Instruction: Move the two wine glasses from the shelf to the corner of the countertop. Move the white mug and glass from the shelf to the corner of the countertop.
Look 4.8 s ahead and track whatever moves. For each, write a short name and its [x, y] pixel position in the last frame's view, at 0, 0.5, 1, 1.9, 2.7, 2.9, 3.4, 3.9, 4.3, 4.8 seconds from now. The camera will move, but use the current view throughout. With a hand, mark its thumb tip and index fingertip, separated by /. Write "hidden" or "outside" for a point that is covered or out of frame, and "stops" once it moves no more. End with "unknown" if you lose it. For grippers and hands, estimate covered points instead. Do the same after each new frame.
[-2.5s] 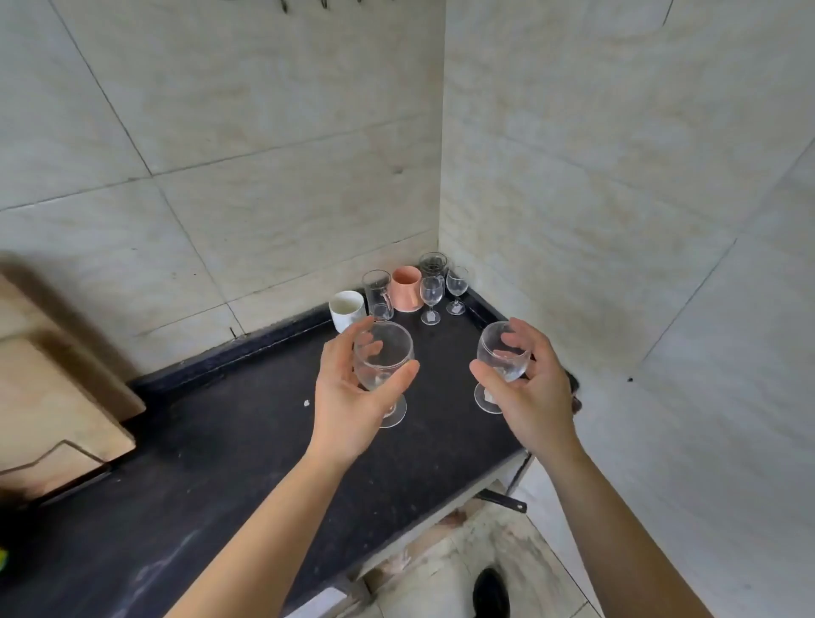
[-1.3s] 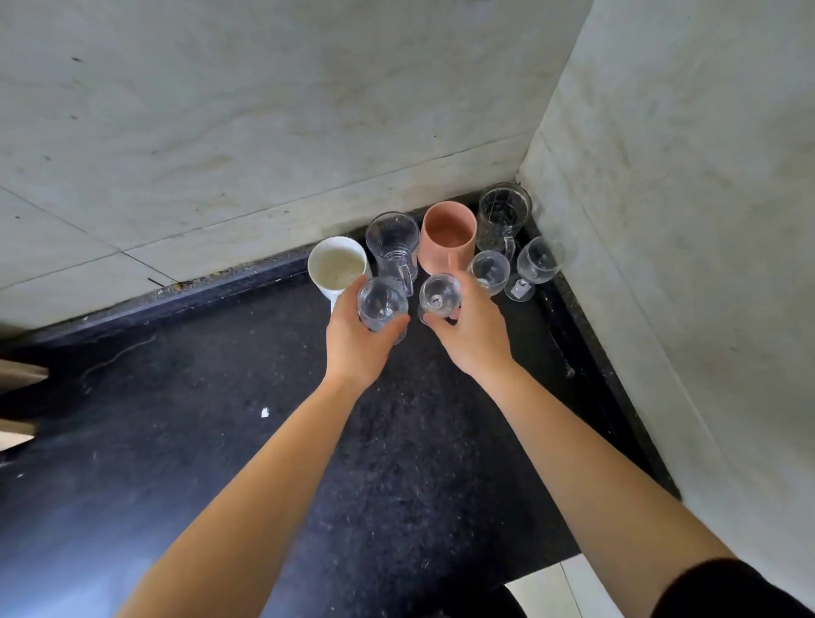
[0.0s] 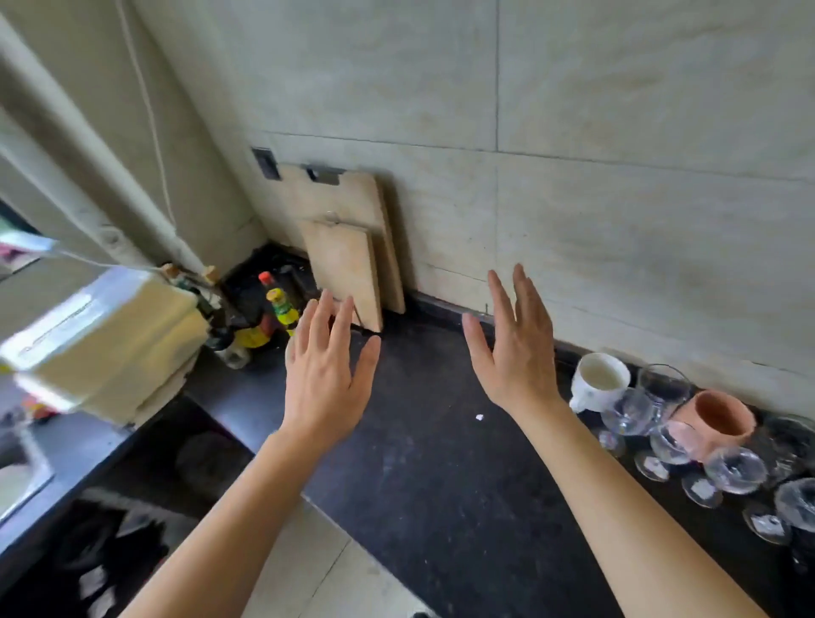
left hand: [371, 339]/[346, 299] outside unknown
right hand: [469, 314]/[493, 274] outside outside outside outside outside outside outside outside outside

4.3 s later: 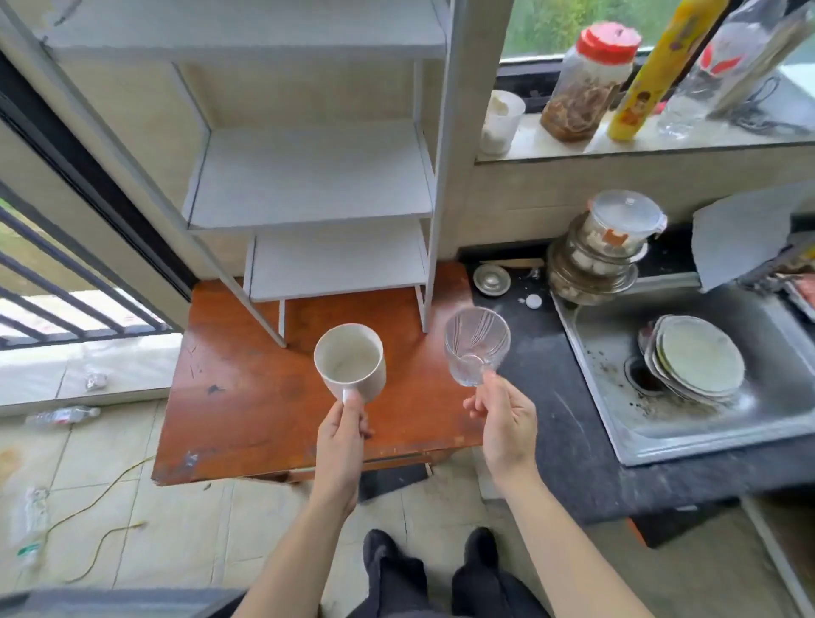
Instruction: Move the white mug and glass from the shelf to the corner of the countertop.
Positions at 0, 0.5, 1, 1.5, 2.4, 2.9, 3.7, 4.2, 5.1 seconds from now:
white ceramic mug: [350, 362] [772, 434] hidden hidden hidden hidden hidden hidden hidden
ribbed clear glass mug: [476, 345] outside outside hidden hidden hidden hidden hidden hidden
left hand: [349, 391]/[364, 427] [660, 432]/[657, 471] outside unknown
right hand: [488, 372]/[476, 414] [802, 510]/[765, 548] outside unknown

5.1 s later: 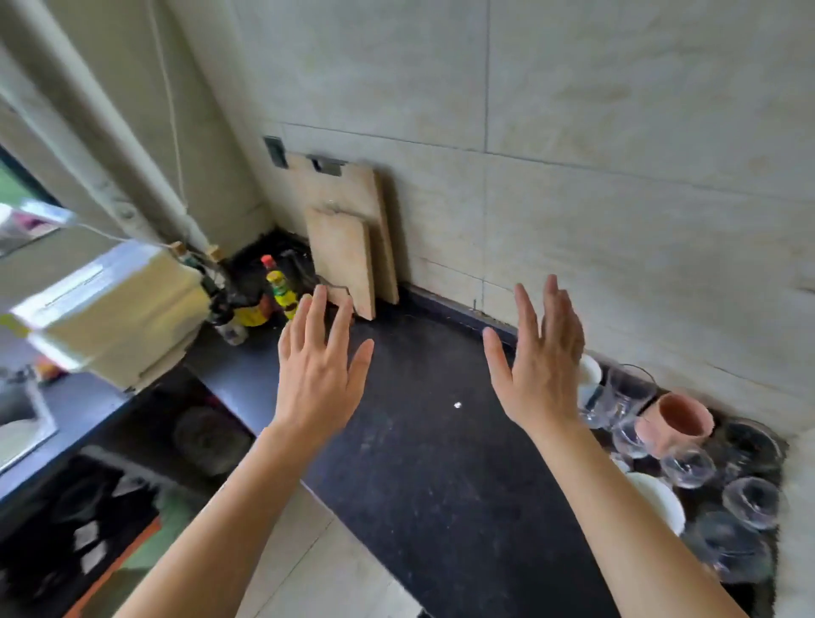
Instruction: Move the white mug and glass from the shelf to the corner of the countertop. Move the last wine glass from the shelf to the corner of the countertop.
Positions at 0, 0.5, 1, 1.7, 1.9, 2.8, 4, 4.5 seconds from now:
left hand: [365, 343]/[342, 305] outside unknown
right hand: [490, 329]/[518, 289] outside outside outside outside outside outside outside

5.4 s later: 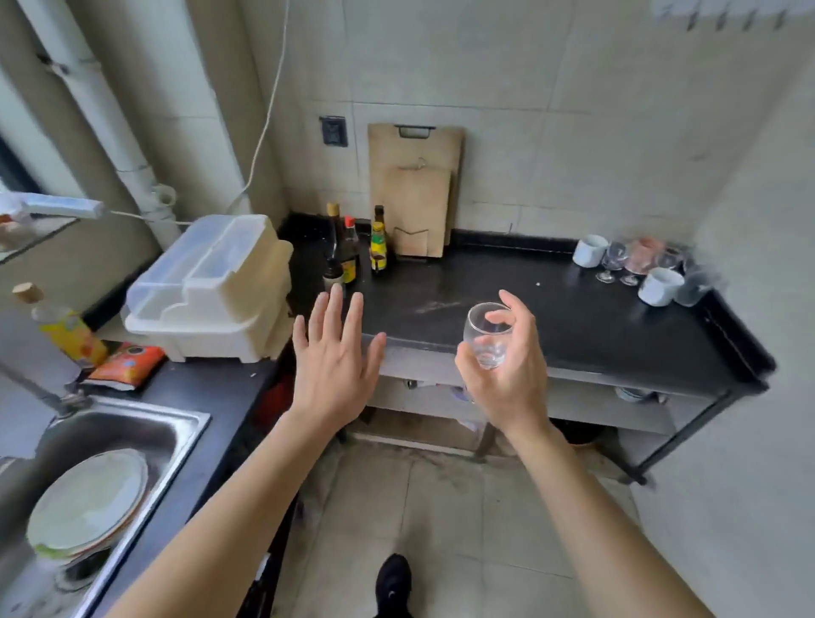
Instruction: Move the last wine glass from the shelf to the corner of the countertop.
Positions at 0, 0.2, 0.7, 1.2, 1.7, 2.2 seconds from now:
tall clear wine glass: [486, 339] [556, 283] [707, 248] [676, 219] [625, 267] [621, 274]
left hand: [379, 334]/[355, 296] [472, 270]/[454, 241] [615, 238]/[608, 219] [617, 231]/[606, 217] [584, 298]/[574, 291] [577, 312]/[572, 300]
right hand: [464, 347]/[497, 295] [533, 286]/[569, 245] [685, 238]/[734, 221] [664, 210]/[688, 200] [615, 261]/[633, 254] [610, 268]/[630, 260]

